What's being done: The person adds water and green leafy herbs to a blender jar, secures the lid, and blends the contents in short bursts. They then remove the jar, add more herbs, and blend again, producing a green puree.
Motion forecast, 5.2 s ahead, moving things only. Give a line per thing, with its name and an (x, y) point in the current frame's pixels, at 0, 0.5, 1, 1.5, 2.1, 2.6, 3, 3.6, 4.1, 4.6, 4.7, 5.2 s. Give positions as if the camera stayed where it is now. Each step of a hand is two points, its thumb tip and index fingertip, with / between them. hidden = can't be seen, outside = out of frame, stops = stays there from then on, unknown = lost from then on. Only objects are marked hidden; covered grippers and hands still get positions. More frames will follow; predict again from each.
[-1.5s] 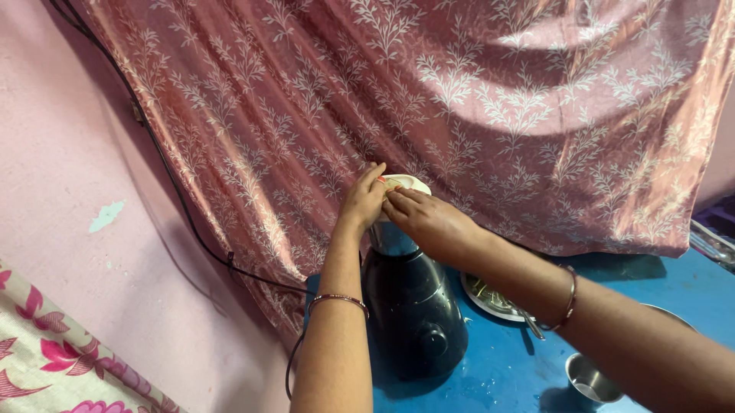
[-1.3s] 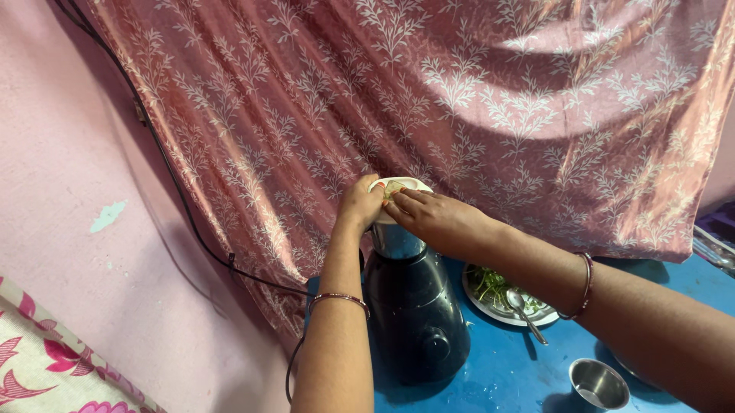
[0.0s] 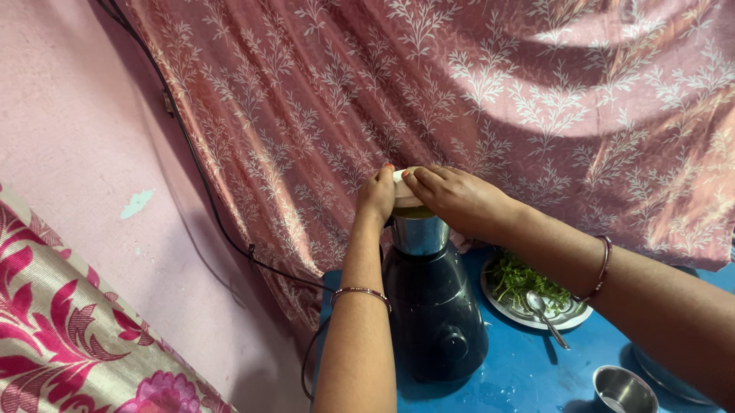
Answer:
cream plastic jar lid: (407, 187) (419, 166) (428, 164) (426, 170) (422, 171) (431, 167) (435, 166) (411, 161) (404, 258) outside outside outside
steel spoon: (547, 319) (547, 319) (547, 319) (547, 319) (543, 302) (602, 128) (475, 185) (504, 206) (648, 320) (605, 370) (556, 383) outside
left hand: (387, 164)/(394, 172) (370, 158)/(381, 156) (400, 171)/(397, 149) (405, 182)/(401, 164) (393, 181)/(391, 167) (404, 185)/(397, 161) (409, 192)/(402, 164) (391, 175)/(384, 171) (355, 272)/(379, 255) (423, 402)/(437, 409) (438, 406)/(448, 410) (426, 397)/(415, 386)
right hand: (434, 204)/(410, 173) (456, 164)/(436, 132) (466, 158)/(449, 137) (505, 218)/(502, 215) (551, 321)/(549, 321) (513, 206)/(505, 175) (460, 213)/(447, 197) (492, 231)/(473, 220) (646, 315)/(610, 303) (618, 340)/(593, 334) (586, 361)/(566, 358) outside

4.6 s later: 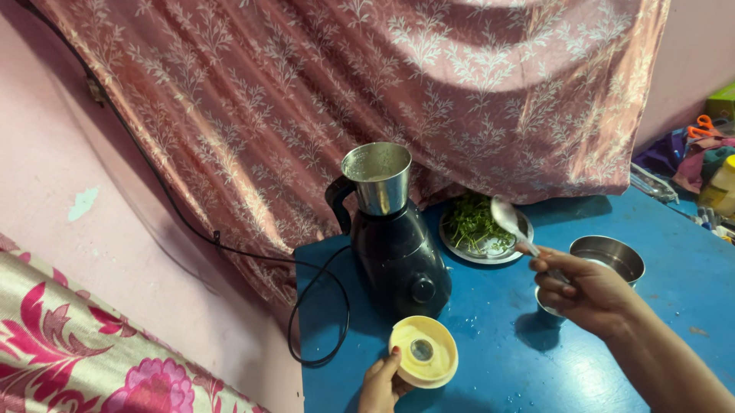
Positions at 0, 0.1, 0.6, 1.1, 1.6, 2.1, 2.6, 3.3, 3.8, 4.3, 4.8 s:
cream plastic jar lid: (423, 352) (432, 355) (423, 337) stops
steel spoon: (524, 239) (496, 265) (441, 337) (427, 315) stops
small steel cup: (548, 307) (548, 307) (548, 307) (535, 292) (599, 332) (592, 318) stops
wide round steel bowl: (608, 262) (608, 262) (608, 262) (608, 262) (608, 262) (591, 246) (505, 262) (502, 291) (501, 281) stops
steel blender jar with black handle: (378, 178) (378, 178) (378, 178) (378, 178) (378, 178) (378, 178) (378, 178) (378, 178) (378, 178) (372, 170) (398, 189)
left hand: (395, 348)/(408, 352) (408, 349)/(417, 351) (396, 344)/(386, 338) (351, 334)/(347, 324) (349, 334)/(346, 324) (338, 331)/(337, 322) (337, 314)/(337, 303) (328, 204)/(322, 189) (333, 178)/(346, 190) (334, 187)/(350, 191) (339, 216)/(353, 221)
right hand: (542, 255)/(524, 256) (521, 279)/(506, 280) (458, 348)/(457, 344) (529, 310)/(533, 266) (590, 323)/(607, 295) (619, 257)/(622, 268) (531, 278)/(535, 284) (520, 310)/(521, 286) (395, 263)/(428, 210) (394, 261)/(427, 211) (389, 255)/(412, 212)

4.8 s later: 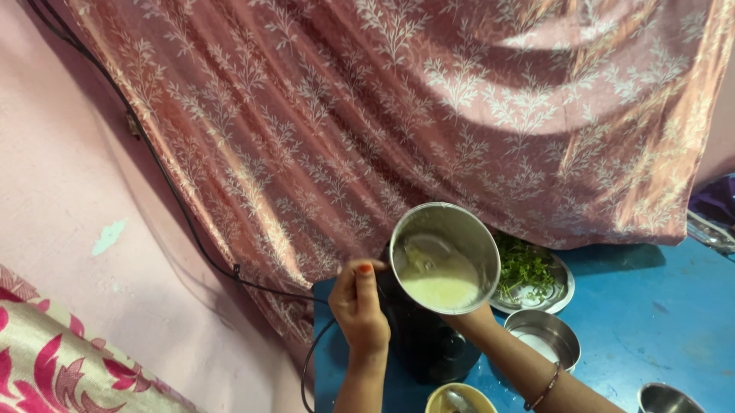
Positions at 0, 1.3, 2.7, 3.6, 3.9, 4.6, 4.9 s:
wide round steel bowl: (543, 342) (543, 342) (543, 342) (554, 341) (621, 326) (636, 325) (636, 325)
steel blender jar with black handle: (443, 259) (420, 334) (436, 341) (479, 331) (504, 336) (504, 352) (503, 345)
left hand: (365, 265)/(380, 271) (347, 346)/(365, 349) (358, 350)/(379, 362) (407, 348)/(424, 353) (446, 344)/(462, 355) (452, 361)/(461, 368) (446, 357)/(455, 360)
right hand: (414, 300)/(439, 253) (484, 364)/(470, 331) (506, 374)/(489, 353) (513, 373)/(504, 362) (569, 340)/(574, 328) (554, 308)/(554, 311) (546, 303)/(546, 304)

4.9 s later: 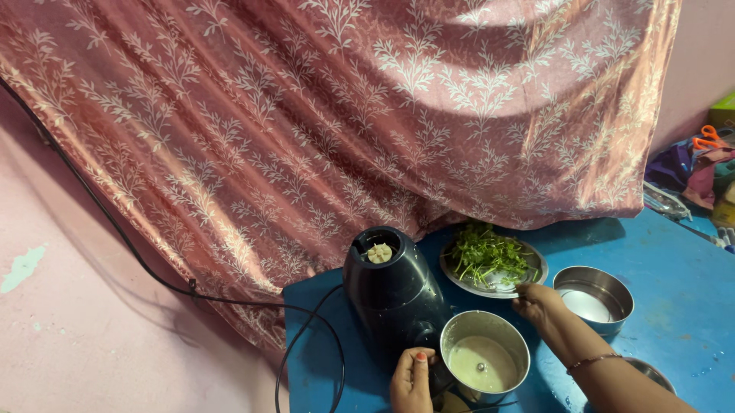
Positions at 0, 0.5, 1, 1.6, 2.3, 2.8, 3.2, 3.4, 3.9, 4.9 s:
steel blender jar with black handle: (483, 354) (484, 351) (484, 397) (484, 397) (484, 397) (468, 361) (496, 309) (511, 308) (561, 273) (680, 303)
round steel plate: (494, 264) (500, 280) (471, 311) (455, 367) (426, 361) (350, 353) (360, 360) (371, 368) (378, 385) (531, 361)
bunch of green coriander: (486, 254) (486, 261) (448, 291) (435, 341) (406, 329) (336, 320) (348, 332) (361, 340) (371, 359) (552, 348)
left hand: (422, 353)/(432, 355) (421, 347)/(427, 345) (427, 337)/(423, 314) (387, 382)/(392, 360) (366, 375)/(368, 361) (288, 392)/(284, 377) (297, 395)/(295, 386) (301, 399)/(297, 390) outside (446, 392)/(445, 369)
right hand: (515, 283)/(515, 284) (552, 306)/(548, 303) (536, 320)/(531, 321) (466, 322)/(446, 280) (489, 291)/(459, 284) (483, 401)/(471, 308) (512, 344)/(487, 263) (516, 335)/(486, 257) (523, 292)/(499, 222) (501, 278)/(461, 246)

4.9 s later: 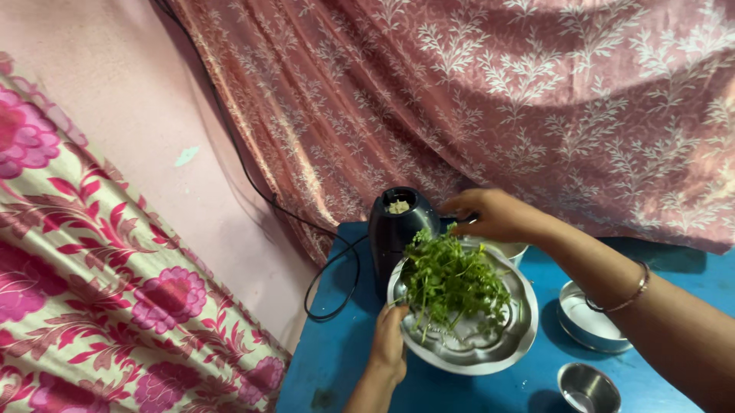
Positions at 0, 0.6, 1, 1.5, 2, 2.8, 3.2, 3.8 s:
steel blender jar with black handle: (504, 248) (482, 243) stops
round steel plate: (463, 306) (473, 309) (468, 316) (467, 319) (465, 317) (449, 319) stops
bunch of green coriander: (452, 281) (462, 280) (447, 260) (455, 279) (447, 271) (505, 212) (480, 239) (489, 246)
loose coriander sprigs with garlic cloves: hidden hidden hidden (442, 342) (454, 334) (448, 320) (443, 320) (440, 322)
left hand: (401, 308)/(411, 297) (419, 310)/(426, 291) (411, 317)/(419, 299) (402, 307)/(414, 300) (401, 306)/(415, 297) (389, 314)/(402, 308) stops
right hand: (457, 236)/(444, 209) (462, 239)/(446, 235) (454, 216)/(443, 211) (466, 264)/(459, 249) (454, 256)/(437, 245) (513, 196)/(503, 195) (486, 227)/(485, 212) (493, 239)/(481, 240)

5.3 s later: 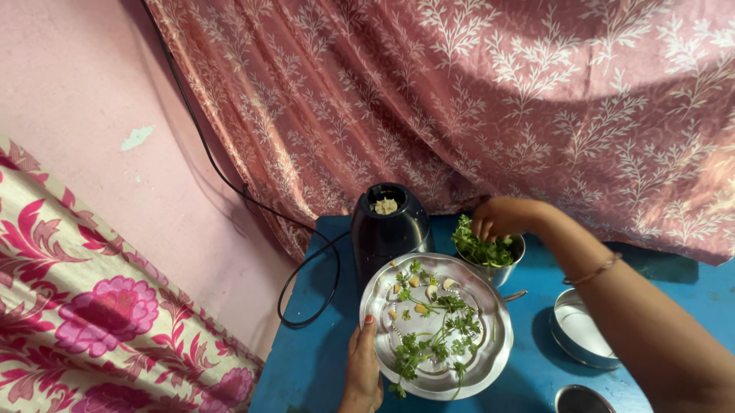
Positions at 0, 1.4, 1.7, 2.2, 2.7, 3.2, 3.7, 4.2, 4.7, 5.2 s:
round steel plate: (436, 326) (438, 326) (439, 323) (436, 326) (443, 320) (451, 316) (429, 290) (418, 300) (397, 305) (401, 305)
loose coriander sprigs with garlic cloves: (433, 326) (437, 325) (436, 323) (433, 325) (439, 321) (459, 304) (429, 323) (460, 254) (493, 244) (493, 243)
left hand: (368, 318)/(384, 308) (371, 314)/(388, 308) (371, 314)/(387, 306) (368, 316)/(386, 308) (376, 310)/(393, 300) (375, 304)/(396, 295) (367, 300)/(379, 287) (359, 300)/(371, 288) (336, 304)/(349, 290) (338, 301)/(350, 289)
right hand: (493, 233)/(476, 235) (490, 224)/(485, 224) (458, 232)/(466, 225) (490, 258)/(477, 259) (460, 267)/(449, 258) (408, 345)/(406, 331) (443, 330)/(415, 301) (471, 241)/(451, 238) (498, 225)/(491, 223) (497, 223)/(499, 215)

